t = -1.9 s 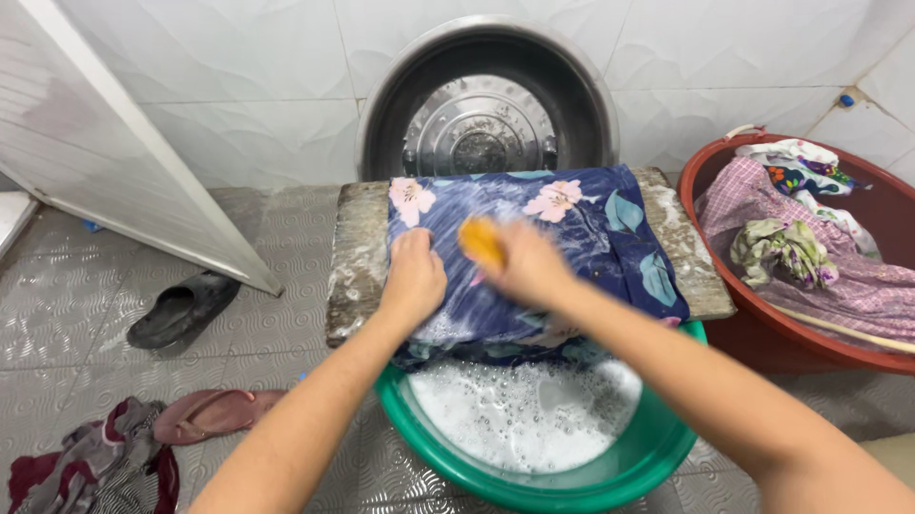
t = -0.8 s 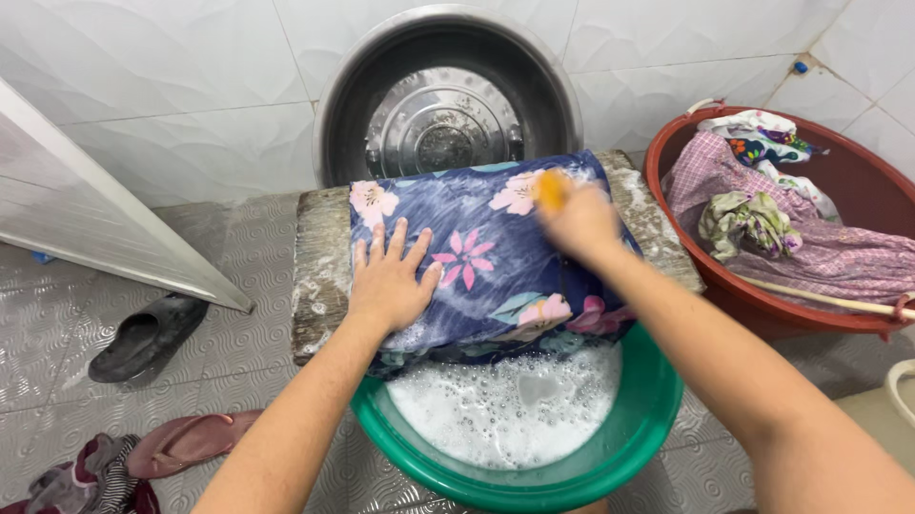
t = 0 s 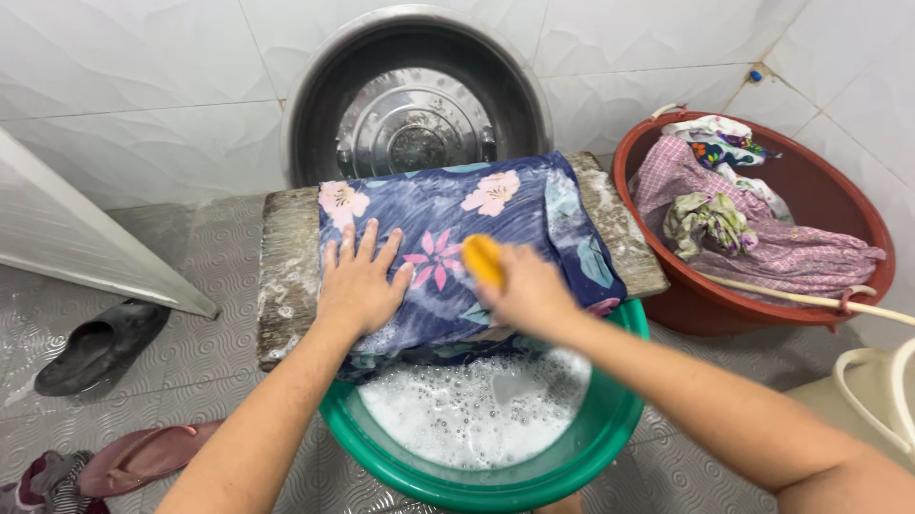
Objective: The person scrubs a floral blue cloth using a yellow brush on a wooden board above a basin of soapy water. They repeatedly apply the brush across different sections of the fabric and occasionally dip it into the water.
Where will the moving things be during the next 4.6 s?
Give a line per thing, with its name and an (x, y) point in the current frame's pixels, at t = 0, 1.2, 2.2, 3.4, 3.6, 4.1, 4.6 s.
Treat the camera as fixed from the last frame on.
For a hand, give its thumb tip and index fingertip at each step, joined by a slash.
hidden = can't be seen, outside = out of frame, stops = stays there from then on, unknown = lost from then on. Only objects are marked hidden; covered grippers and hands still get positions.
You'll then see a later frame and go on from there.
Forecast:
yellow scrub brush: (486, 263) (547, 226) (547, 248) (547, 248) (533, 265) (480, 257) (433, 220)
right hand: (486, 282)/(493, 239) (539, 246)/(549, 214) (545, 273)/(550, 245) (544, 265)/(574, 243) (528, 286)/(556, 257) (476, 276)/(483, 244) (425, 242)/(426, 197)

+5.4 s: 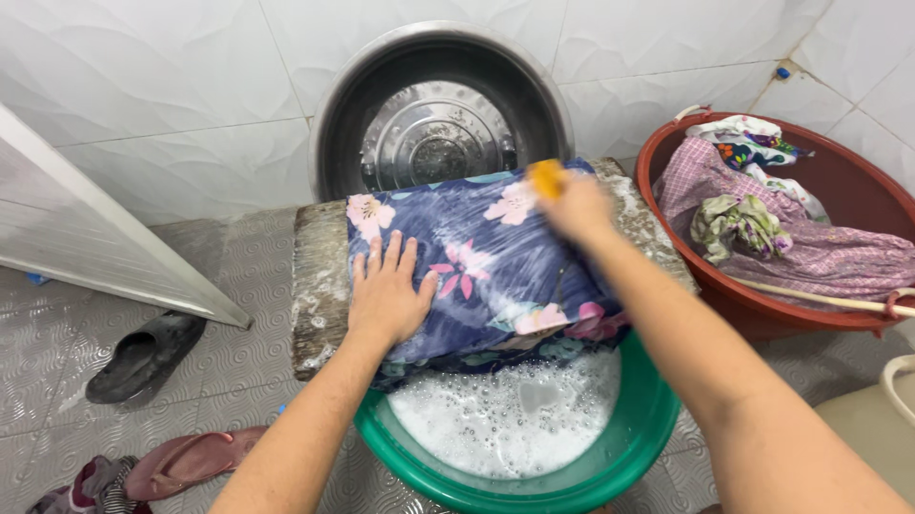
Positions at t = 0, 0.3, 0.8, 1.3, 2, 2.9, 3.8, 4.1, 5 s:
yellow scrub brush: (548, 181) (545, 179) (561, 170) (501, 207) (500, 258) (548, 266) (545, 315) (602, 230) (459, 253)
left hand: (434, 275)/(409, 238) (433, 275)/(409, 238) (432, 276)/(400, 237) (430, 275)/(400, 238) (417, 270)/(402, 239) (417, 269)/(403, 238) (417, 269)/(402, 237) (416, 270)/(402, 239) (359, 283)/(359, 250)
right hand: (535, 201)/(557, 179) (528, 182)/(550, 179) (541, 184)/(569, 170) (495, 221)/(498, 196) (499, 278)/(492, 245) (555, 298)/(542, 258) (560, 332)/(551, 294) (588, 260)/(591, 229) (456, 287)/(447, 258)

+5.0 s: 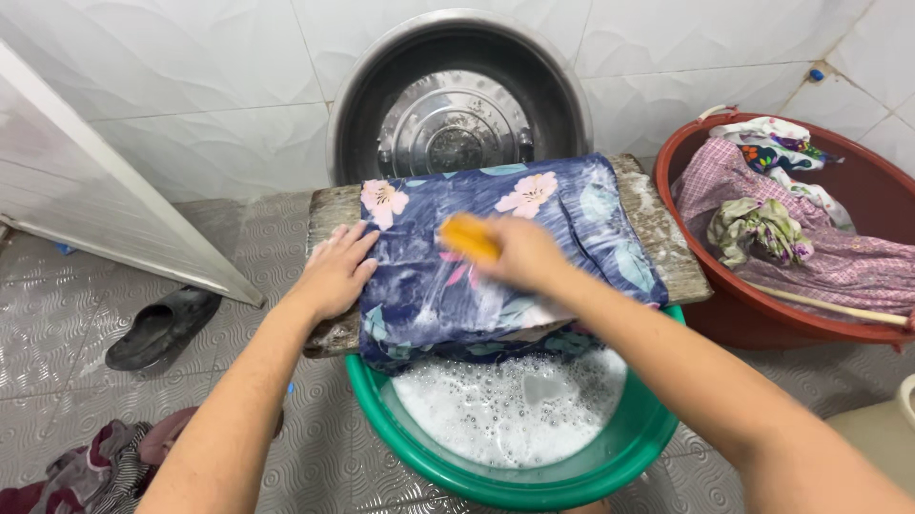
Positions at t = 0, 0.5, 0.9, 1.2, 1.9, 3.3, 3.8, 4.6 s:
yellow scrub brush: (472, 238) (449, 219) (421, 232) (385, 327) (437, 175) (585, 162) (591, 173) (573, 179)
left hand: (373, 264)/(375, 233) (362, 268)/(372, 234) (360, 269)/(373, 237) (351, 264)/(364, 227) (350, 265)/(331, 219) (439, 244)/(424, 211) (412, 241)/(391, 210) (410, 243)/(389, 208)
right hand: (467, 272)/(460, 243) (435, 253)/(448, 229) (419, 256)/(407, 217) (401, 345)/(375, 300) (422, 192)/(443, 177) (570, 178)/(602, 163) (577, 192)/(606, 178) (584, 196)/(591, 174)

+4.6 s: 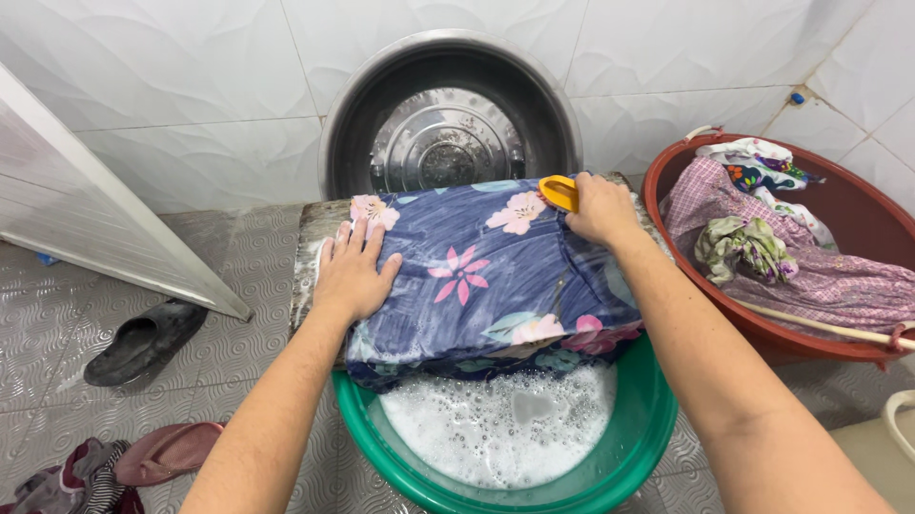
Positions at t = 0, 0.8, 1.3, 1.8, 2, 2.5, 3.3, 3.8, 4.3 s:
yellow scrub brush: (563, 194) (472, 278) (462, 280) (535, 179) (456, 188) (374, 339) (373, 236) (543, 198) (585, 206)
right hand: (575, 212)/(581, 190) (461, 296)/(479, 276) (448, 299)/(459, 279) (522, 184)/(550, 185) (443, 199)/(472, 190) (377, 368)/(373, 329) (364, 254)/(384, 234) (527, 200)/(537, 189) (555, 214)/(586, 211)

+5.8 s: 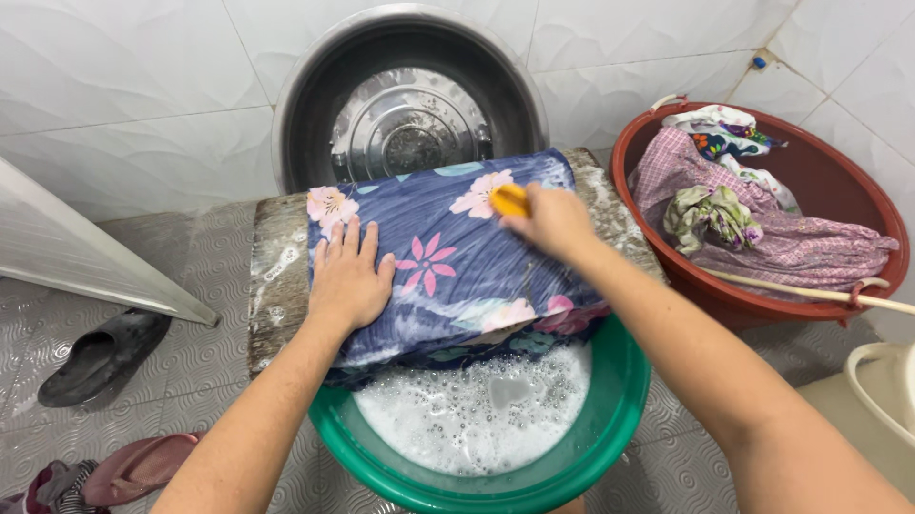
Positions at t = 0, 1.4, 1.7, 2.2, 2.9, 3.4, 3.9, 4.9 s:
yellow scrub brush: (513, 203) (397, 196) (524, 160) (398, 289) (333, 348) (352, 357) (417, 297) (546, 199)
left hand: (390, 258)/(370, 222) (389, 257)/(366, 223) (388, 259)/(364, 224) (340, 272)/(331, 236) (309, 279)/(328, 243) (312, 277)/(331, 244) (362, 266)/(367, 234) (375, 256)/(370, 225)
right hand: (500, 226)/(528, 203) (394, 214)/(412, 196) (509, 161)/(529, 165) (388, 309)/(398, 286) (342, 369)/(352, 334) (361, 375)/(354, 335) (421, 323)/(422, 289) (536, 214)/(563, 201)

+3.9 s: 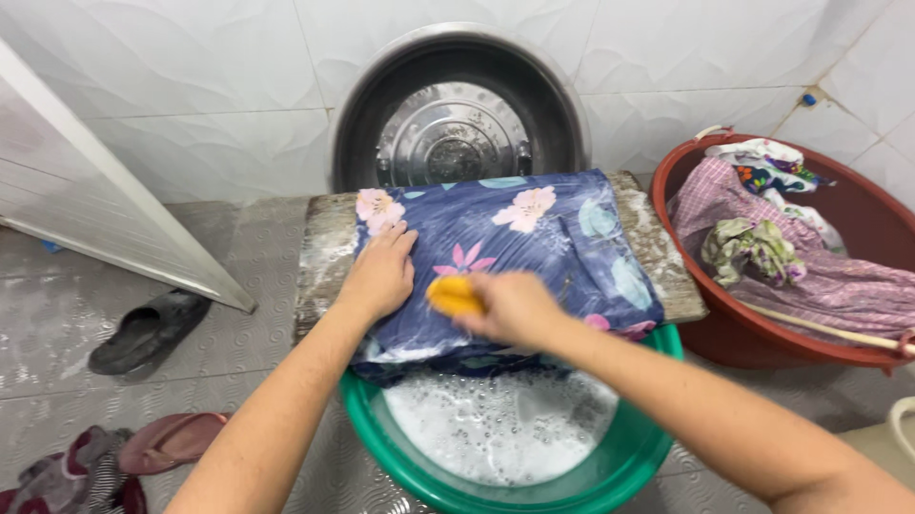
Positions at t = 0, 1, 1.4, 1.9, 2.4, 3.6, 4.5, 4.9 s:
yellow scrub brush: (457, 297) (588, 214) (586, 217) (598, 279) (569, 202) (541, 198) (440, 247) (317, 257)
left hand: (405, 263)/(411, 232) (418, 254)/(415, 225) (417, 252)/(414, 224) (416, 253)/(413, 223) (416, 254)/(413, 224) (414, 255)/(412, 225) (449, 222)/(423, 215) (326, 225)/(295, 224)
right hand: (459, 322)/(462, 290) (576, 227)/(604, 217) (573, 236)/(603, 223) (595, 301)/(612, 283) (557, 217)/(584, 205) (526, 210)/(558, 198) (444, 243)/(441, 233) (393, 295)/(385, 270)

